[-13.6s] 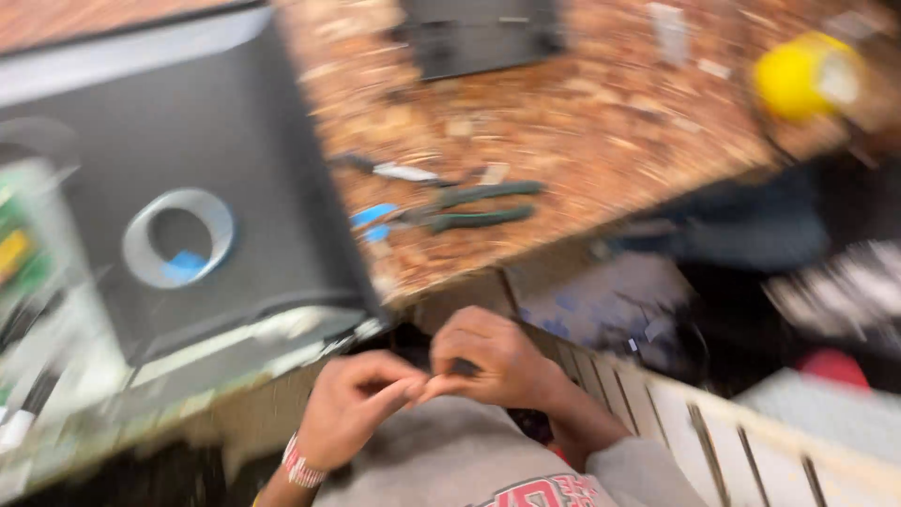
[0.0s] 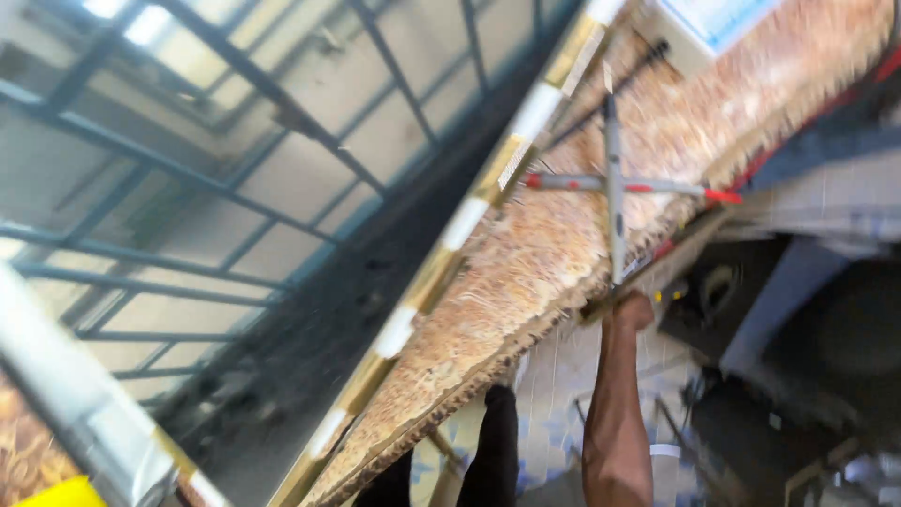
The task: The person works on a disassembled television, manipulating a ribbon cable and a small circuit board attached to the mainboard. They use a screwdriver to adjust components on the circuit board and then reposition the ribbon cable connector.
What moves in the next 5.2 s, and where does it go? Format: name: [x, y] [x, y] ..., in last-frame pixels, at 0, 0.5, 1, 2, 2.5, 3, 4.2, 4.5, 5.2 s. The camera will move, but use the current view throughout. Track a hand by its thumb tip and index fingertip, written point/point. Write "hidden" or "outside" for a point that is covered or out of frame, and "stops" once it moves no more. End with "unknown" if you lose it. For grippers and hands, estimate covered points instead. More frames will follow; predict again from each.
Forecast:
yellow and black screwdriver: [667, 296] [677, 456] outside outside outside outside outside outside outside
right hand: [643, 298]/[630, 292] [663, 388]/[646, 399] outside outside outside outside outside outside outside

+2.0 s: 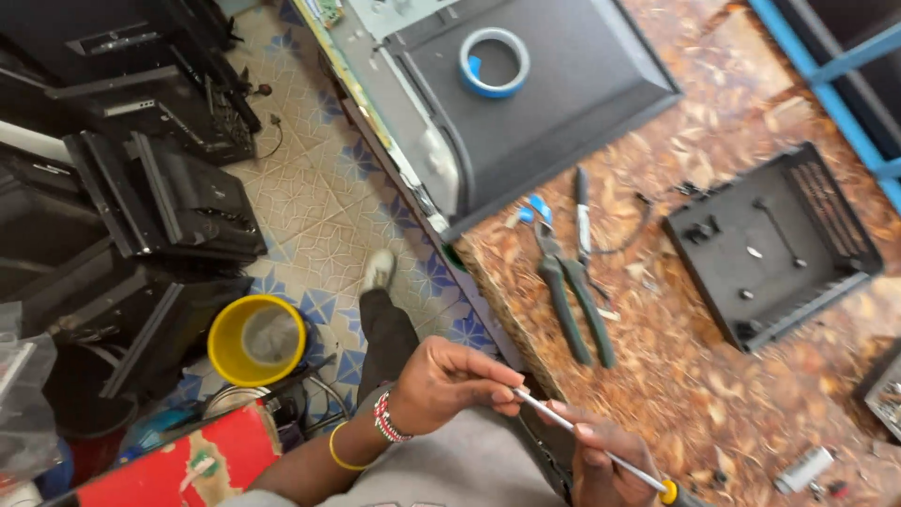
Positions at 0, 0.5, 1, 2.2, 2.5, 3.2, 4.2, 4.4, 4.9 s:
yellow and black screwdriver: [650, 482] [424, 46] outside outside outside outside outside outside [578, 65]
left hand: [504, 392]/[517, 376] [294, 51]/[322, 30] outside outside outside outside outside outside outside
right hand: [597, 448]/[580, 429] [404, 85]/[392, 97] outside outside outside outside outside outside [536, 118]/[539, 121]

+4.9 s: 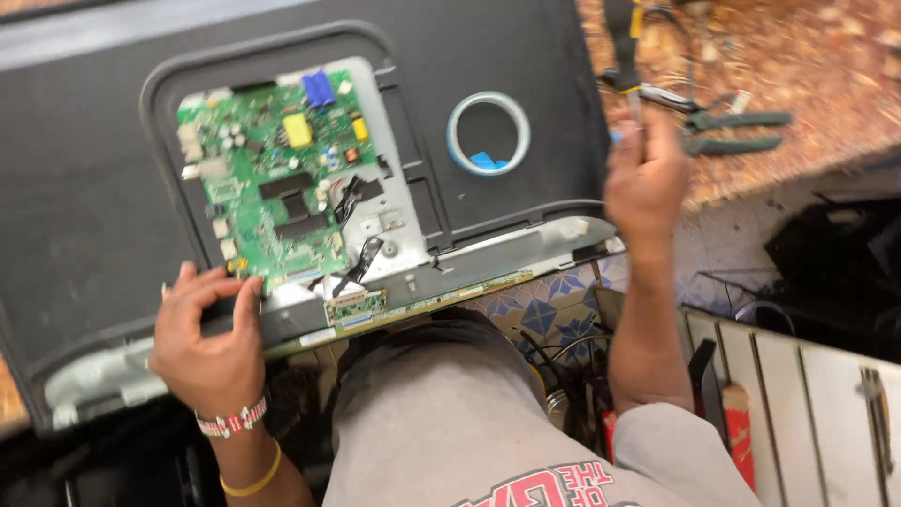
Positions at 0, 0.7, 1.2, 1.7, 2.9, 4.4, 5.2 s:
yellow and black screwdriver: [628, 63] [562, 105] [291, 261] stops
white ribbon cable with black tape: [335, 283] [335, 283] [335, 283] [330, 285] [326, 286] [319, 289] [311, 294]
left hand: [251, 275]/[237, 287] [221, 322]/[220, 311] [295, 337]/[282, 322] [294, 324]/[292, 309] [300, 316]/[295, 310] [290, 320]/[282, 303] [254, 337]/[267, 307]
right hand: [630, 128]/[612, 121] [627, 141]/[627, 117] [352, 319]/[347, 292] [349, 311]/[322, 294] [342, 304]/[322, 293] [337, 308]/[314, 299] [347, 303]/[334, 299]

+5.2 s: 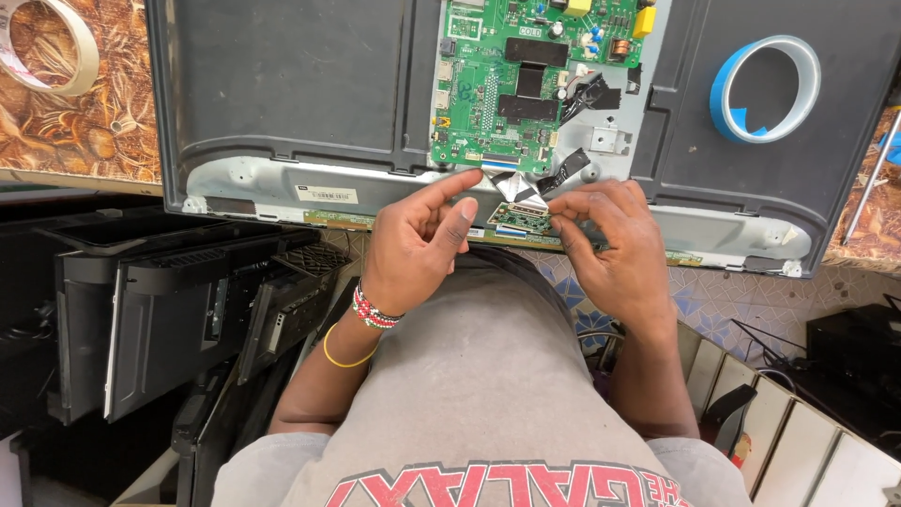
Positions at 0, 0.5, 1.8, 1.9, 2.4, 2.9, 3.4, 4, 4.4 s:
left hand: [466, 206]/[478, 180] [475, 263]/[487, 266] [476, 235]/[481, 268] [477, 236]/[476, 272] [477, 235]/[471, 276] [477, 234]/[472, 274] [474, 239]/[477, 274] [494, 222]/[500, 197] [498, 219]/[510, 200]
right hand: [554, 211]/[547, 201] [540, 223]/[542, 195] [542, 209]/[527, 196] [543, 211]/[528, 197] [553, 206]/[526, 197] [542, 209]/[534, 191] [534, 222]/[544, 191] [553, 231]/[578, 214] [557, 225]/[575, 214]

